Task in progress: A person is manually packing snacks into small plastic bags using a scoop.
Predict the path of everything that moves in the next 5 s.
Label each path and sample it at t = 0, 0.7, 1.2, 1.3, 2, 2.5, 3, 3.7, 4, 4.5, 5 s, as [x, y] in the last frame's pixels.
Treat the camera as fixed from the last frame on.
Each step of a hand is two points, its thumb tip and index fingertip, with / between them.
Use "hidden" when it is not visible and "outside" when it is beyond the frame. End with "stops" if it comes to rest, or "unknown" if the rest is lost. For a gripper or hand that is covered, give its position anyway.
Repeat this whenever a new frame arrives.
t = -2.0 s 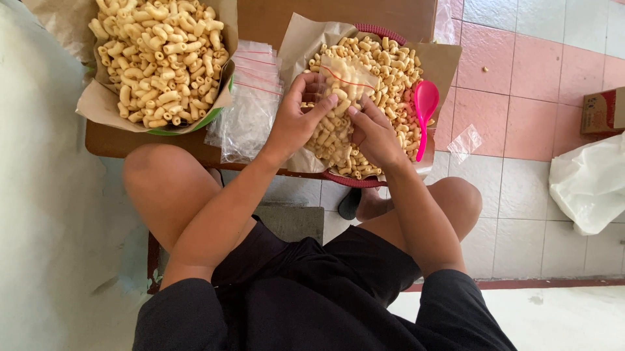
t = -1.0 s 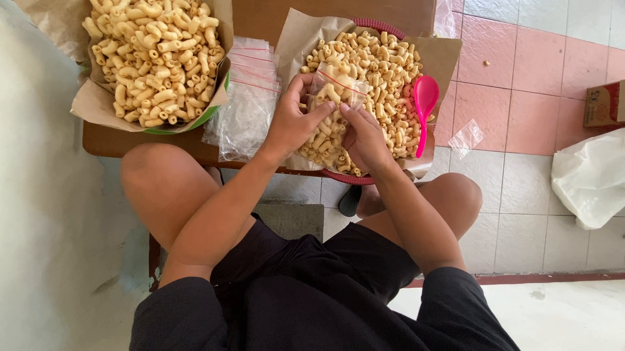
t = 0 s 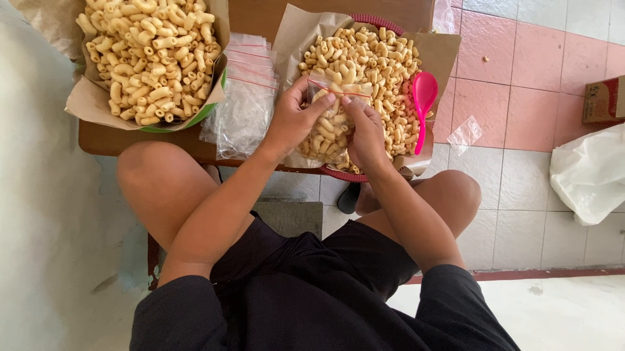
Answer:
left hand: [339, 96]/[333, 90] [337, 98]/[337, 95] [336, 105]/[335, 97] [337, 105]/[335, 99] [337, 102]/[337, 96] [339, 102]/[338, 98] [340, 103]/[340, 98] [337, 100]/[335, 90] [320, 80]/[323, 84] [315, 76]/[316, 81] [331, 89]/[324, 84]
right hand: [340, 96]/[335, 101] [338, 96]/[336, 109] [337, 102]/[334, 113] [339, 103]/[336, 113] [339, 99]/[333, 114] [336, 104]/[331, 116] [334, 101]/[328, 114] [345, 88]/[331, 112] [360, 80]/[335, 97] [334, 97]/[328, 100] [345, 91]/[342, 92]

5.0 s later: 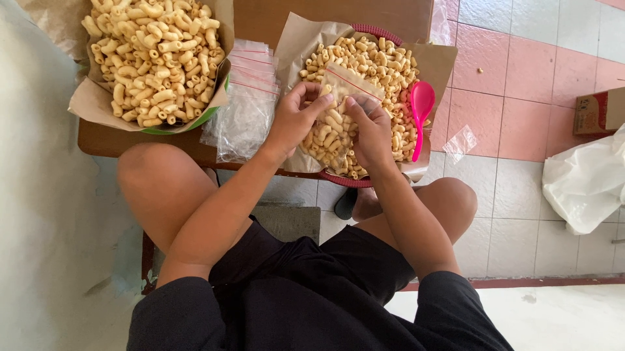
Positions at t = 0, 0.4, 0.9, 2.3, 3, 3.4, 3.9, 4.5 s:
snack-filled zip bag: [337, 117] [336, 115] [338, 112] [335, 124] [346, 119] [366, 110] [370, 108] [357, 114]
left hand: [333, 96]/[327, 91] [326, 92]/[324, 87] [323, 90]/[322, 89] [339, 111]/[342, 98] [339, 111]/[337, 109] [336, 107]/[334, 107] [332, 99]/[327, 91] [332, 104]/[325, 105]
right hand: [346, 98]/[344, 98] [359, 94]/[354, 90] [373, 91]/[368, 90] [343, 105]/[340, 106] [365, 97]/[365, 103] [403, 85]/[401, 92] [413, 82]/[410, 86] [388, 86]/[387, 92]

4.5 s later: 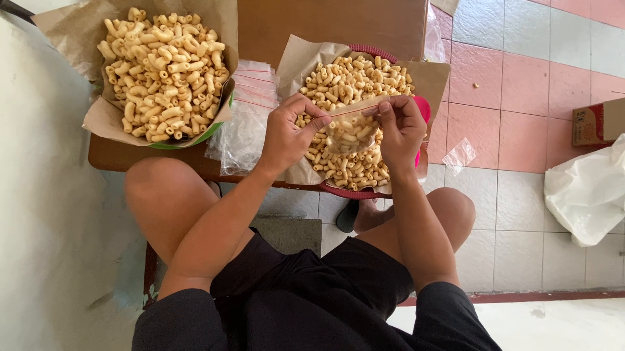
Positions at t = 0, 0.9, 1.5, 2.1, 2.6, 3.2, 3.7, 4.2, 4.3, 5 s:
snack-filled zip bag: [353, 127] [348, 128] [359, 125] [343, 136] [351, 131] [335, 145] [351, 135] [356, 128] [356, 127] [324, 97]
left hand: [329, 118]/[323, 119] [335, 119]/[324, 121] [338, 123]/[330, 124] [345, 135]/[336, 113] [338, 125]/[332, 125] [335, 132]/[333, 129] [335, 130]/[332, 130] [329, 124]/[323, 123] [328, 123]/[324, 124] [332, 117]/[321, 106]
right hand: [382, 101]/[381, 107] [374, 107]/[373, 110] [389, 100]/[387, 107] [367, 109]/[367, 113] [378, 106]/[377, 112] [342, 124]/[344, 127] [375, 109]/[374, 114] [390, 102]/[388, 107] [387, 102]/[386, 107] [354, 117]/[360, 90]

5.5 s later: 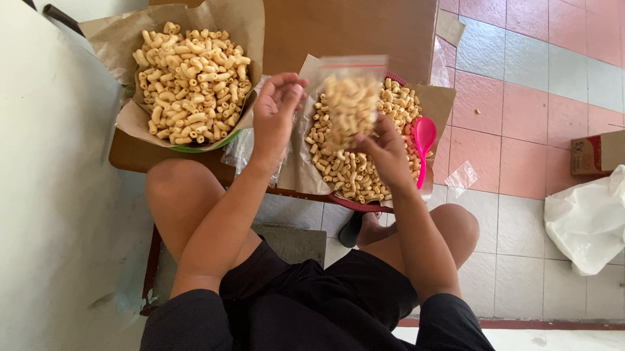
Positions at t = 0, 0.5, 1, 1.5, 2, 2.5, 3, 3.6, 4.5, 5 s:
snack-filled zip bag: [351, 100] [344, 82] [293, 39] [290, 50] stops
left hand: [299, 88]/[296, 78] [227, 63]/[226, 55] [238, 69]/[235, 58] [233, 64]/[257, 77] [300, 111]/[304, 77] [342, 123]/[348, 98] [329, 131]/[345, 128] [331, 132]/[346, 133] [280, 114]/[278, 115] [289, 109]/[287, 111]
right hand: [358, 136]/[363, 114] [349, 103]/[346, 99] [287, 48]/[304, 49] [355, 100]/[355, 88] [454, 115]/[460, 108] [436, 128]/[448, 120] [436, 150]/[452, 142] [435, 153]/[450, 144] [426, 142]/[430, 139] [427, 142]/[435, 138]

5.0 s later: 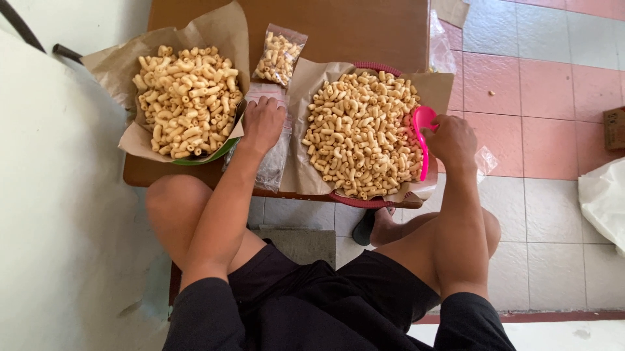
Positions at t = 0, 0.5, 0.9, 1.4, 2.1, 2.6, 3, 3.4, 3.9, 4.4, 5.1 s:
empty clear zip bag: [264, 138] [302, 124] [316, 133] [328, 135] [340, 123] [337, 117] [333, 113] [332, 113] [334, 116] [333, 114] [339, 114]
left hand: [280, 114]/[279, 116] [287, 119]/[280, 102] [320, 125]/[310, 126] [330, 132]/[328, 134] [326, 125]/[312, 112] [304, 111]/[294, 96] [303, 106]/[295, 103] [305, 106]/[298, 105] [308, 109]/[302, 107] [303, 105]/[296, 101] [303, 105]/[305, 102]
right hand: [422, 132]/[431, 127] [404, 119]/[408, 115] [332, 143]/[341, 120] [339, 137]/[341, 129] [357, 132]/[360, 131] [362, 122]/[369, 115] [369, 120]/[370, 118] [367, 118]/[371, 111] [370, 119]/[372, 112] [373, 119]/[377, 116] [377, 116]/[386, 110]

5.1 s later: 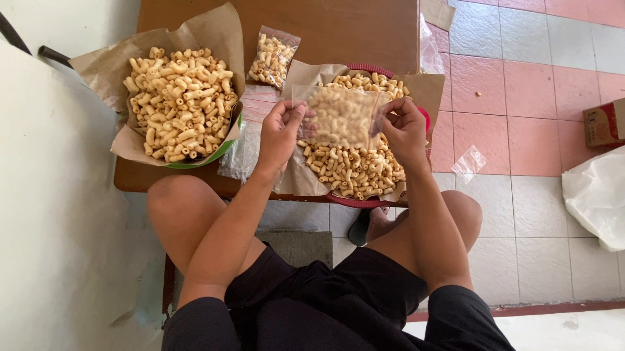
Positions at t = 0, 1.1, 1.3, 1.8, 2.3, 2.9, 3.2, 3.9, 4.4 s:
empty clear zip bag: [337, 116] [353, 112] [356, 111] [345, 130] [355, 119] [342, 138] [344, 158] [341, 156] [316, 133]
left hand: [301, 108]/[303, 105] [319, 134]/[312, 114] [320, 133]/[316, 117] [301, 106]/[304, 111] [316, 123]/[312, 118] [349, 154]/[349, 116] [351, 180]/[360, 145] [344, 165]/[345, 126] [334, 135]/[314, 103]
right hand: [374, 118]/[382, 112] [375, 115]/[381, 107] [377, 115]/[384, 105] [366, 127]/[371, 116] [378, 116]/[382, 106] [351, 131]/[354, 122] [339, 144]/[336, 135] [339, 142]/[339, 132] [416, 128]/[427, 131]

